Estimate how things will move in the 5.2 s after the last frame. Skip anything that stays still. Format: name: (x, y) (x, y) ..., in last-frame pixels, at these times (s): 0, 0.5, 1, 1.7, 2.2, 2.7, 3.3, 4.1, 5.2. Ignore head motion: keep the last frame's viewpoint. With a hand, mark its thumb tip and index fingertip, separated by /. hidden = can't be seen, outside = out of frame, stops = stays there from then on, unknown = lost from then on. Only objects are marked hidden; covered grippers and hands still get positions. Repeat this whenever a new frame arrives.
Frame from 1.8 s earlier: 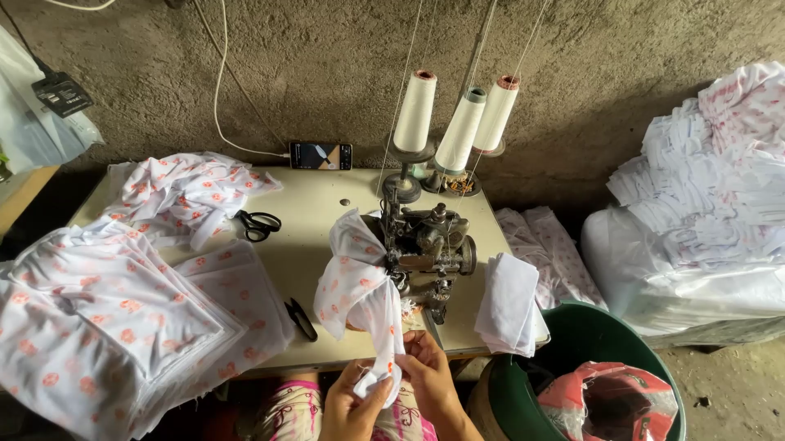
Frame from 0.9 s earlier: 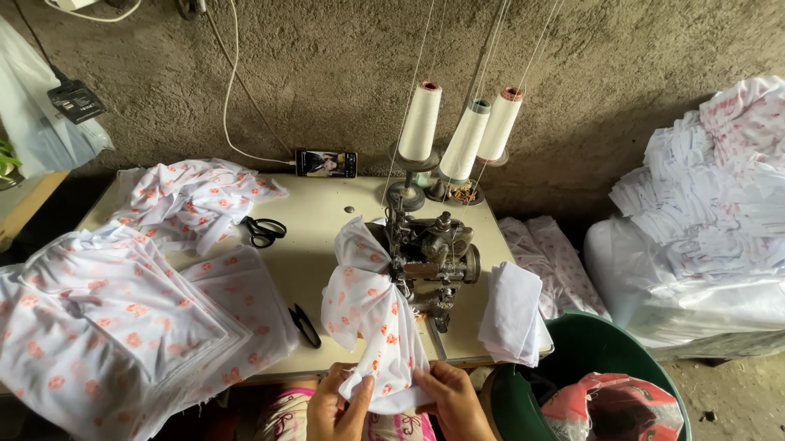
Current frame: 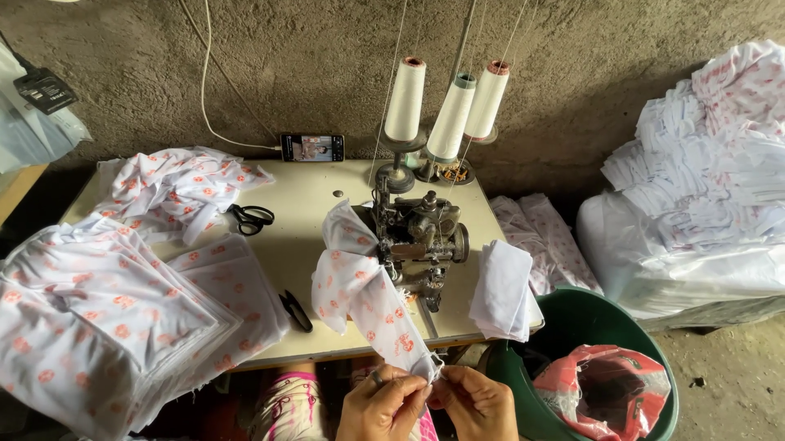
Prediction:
white garment piece with orange print: (365, 294) (371, 297) (357, 291) (363, 285) (361, 279) (354, 261) (347, 250) (353, 255) (367, 338)
left hand: (428, 385)/(421, 383) (389, 357)/(429, 364) (316, 260)/(290, 246) (355, 285)/(357, 274) (395, 285)/(387, 266) (388, 294)/(385, 278) (386, 292)/(388, 274) (333, 226)/(346, 215) (352, 347)/(339, 330)
right hand: (432, 387)/(432, 381) (449, 366)/(452, 363) (426, 379)/(422, 371) (401, 389)/(403, 384) (431, 389)/(433, 383) (375, 366)/(375, 363) (381, 331)/(391, 325) (386, 290)/(380, 276) (382, 296)/(376, 303)

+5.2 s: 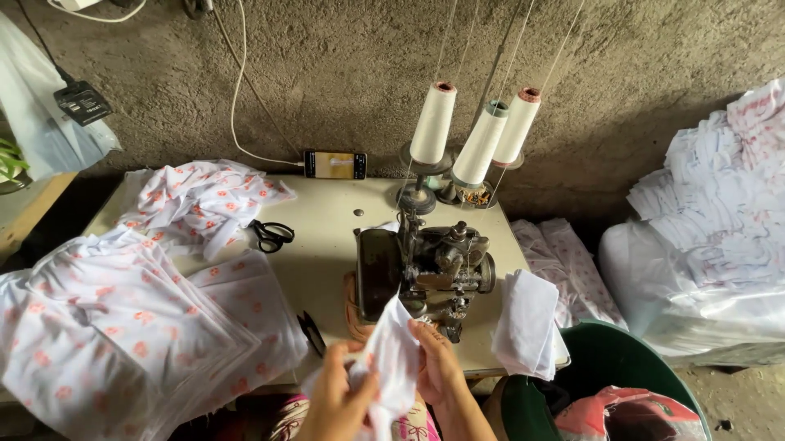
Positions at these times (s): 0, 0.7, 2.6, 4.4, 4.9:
white garment piece with orange print: (390, 365) (421, 394) (289, 429) (40, 339) (40, 339)
left hand: (375, 376)/(363, 356) (389, 425)/(392, 416) outside (201, 162)/(202, 169) (211, 128)/(215, 106)
right hand: (406, 322)/(400, 328) (454, 364)/(457, 373) (351, 368)/(345, 371) unknown

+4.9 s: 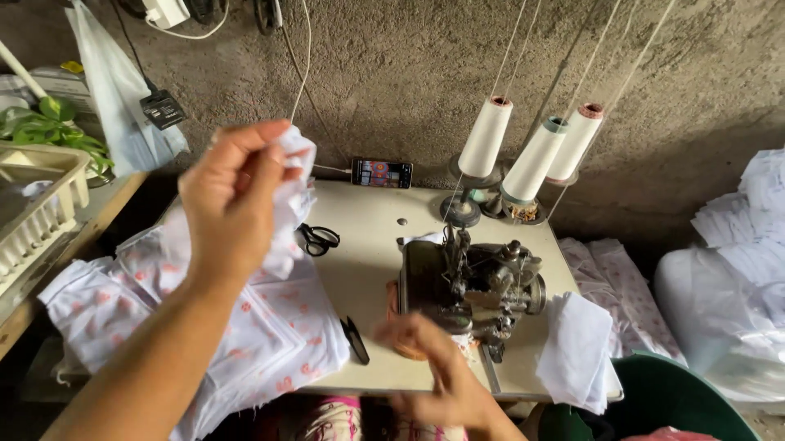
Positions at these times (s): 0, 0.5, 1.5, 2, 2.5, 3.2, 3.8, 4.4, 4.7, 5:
white garment piece with orange print: (280, 208) (400, 421) (440, 427) (447, 402) (402, 422) (368, 386) (405, 365) (420, 389) (422, 402) (431, 401)
left hand: (278, 148)/(283, 128) (316, 306)/(315, 298) (381, 378)/(376, 373) outside (465, 359)/(443, 348) (406, 317)/(409, 309) (406, 281)/(408, 280) (429, 320)/(431, 310) (435, 340)/(449, 313) (438, 337)/(456, 311)
right hand: (391, 386)/(377, 338) (397, 337)/(392, 333) (482, 369)/(489, 360) (458, 334)/(458, 334) (476, 340)/(474, 343) (403, 399)/(402, 392) (428, 408)/(436, 415) outside outside outside

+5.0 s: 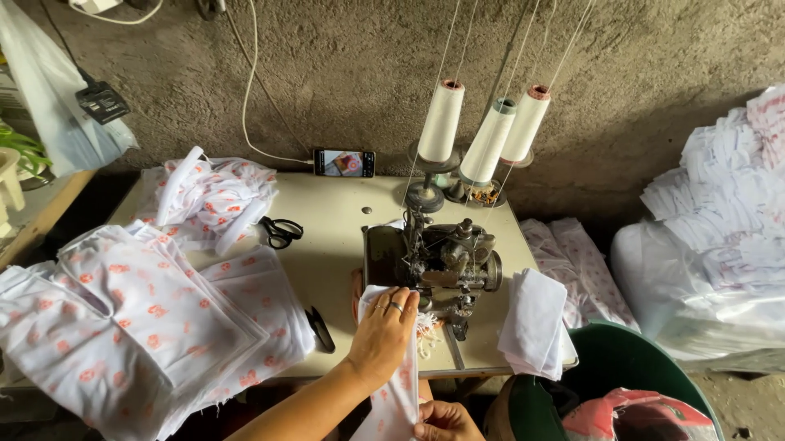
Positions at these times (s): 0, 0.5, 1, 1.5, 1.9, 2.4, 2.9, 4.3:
white garment piece with orange print: (395, 380) (397, 376) (391, 372) (384, 373) (385, 368) (388, 340) (393, 341) (396, 314)
left hand: (400, 318)/(416, 291) (402, 310)/(418, 288) (415, 309)/(421, 290) (413, 312)/(413, 298) (416, 318)/(416, 295) (418, 316)/(416, 305) (423, 315)/(419, 293) (377, 357)/(372, 359)
right hand: (415, 426)/(410, 421) (421, 418)/(419, 415) (415, 414)/(411, 415) (410, 410)/(408, 407) (413, 402)/(415, 401) (415, 373)/(418, 372) (418, 339)/(422, 339) (427, 363)/(427, 377)

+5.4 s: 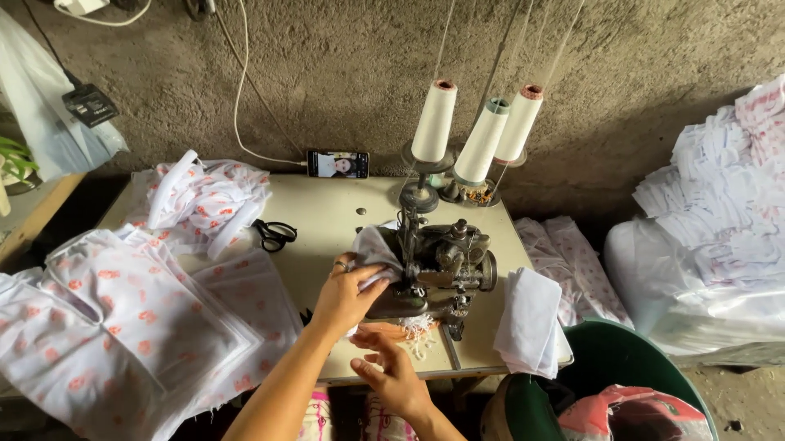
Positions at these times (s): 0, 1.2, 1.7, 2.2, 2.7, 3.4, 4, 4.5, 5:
white garment piece with orange print: (372, 263) (346, 341) (333, 351) (338, 363) (361, 414) (296, 325) (352, 323) (347, 333) (320, 322)
left hand: (385, 285)/(386, 271) (332, 354)/(342, 340) (290, 351)/(297, 347) (307, 404)/(264, 379) outside/(361, 421) (271, 261)/(267, 254) (375, 278)/(391, 275) (401, 292)/(386, 286) (419, 333)/(410, 297)
right hand: (354, 361)/(353, 340) (444, 338)/(405, 322) (388, 357)/(378, 358) (370, 345)/(369, 353) (353, 408)/(356, 407) (400, 362)/(400, 372) (390, 344)/(388, 351) (392, 359)/(391, 370) (399, 375)/(389, 379)

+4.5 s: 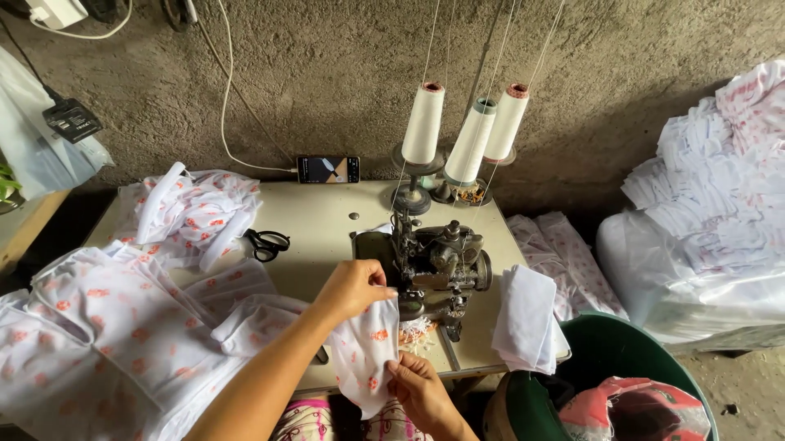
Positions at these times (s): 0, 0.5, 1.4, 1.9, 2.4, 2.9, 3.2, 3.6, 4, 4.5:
white garment piece with orange print: (343, 337) (316, 327) (326, 334) (323, 332) (332, 331) (322, 330) stops
bunch of white fabric trimmings: (416, 333) (416, 333) (415, 340) (456, 339) hidden hidden hidden hidden hidden hidden
left hand: (395, 294)/(380, 288) (415, 333)/(403, 298) (331, 368)/(315, 337) (342, 374)/(321, 344) (373, 364)/(365, 345) (476, 351)/(484, 344) (494, 333)/(497, 323) (512, 332)/(502, 322) (515, 338)/(503, 314) (490, 339)/(506, 336)
right hand: (389, 361)/(389, 372) (396, 376)/(387, 381) (424, 339)/(415, 324) (466, 347)/(457, 330) (632, 407)/(631, 400) (510, 346)/(502, 344) (513, 338)/(516, 343) (520, 342)/(519, 345) (522, 340)/(520, 340) (577, 307)/(567, 311)

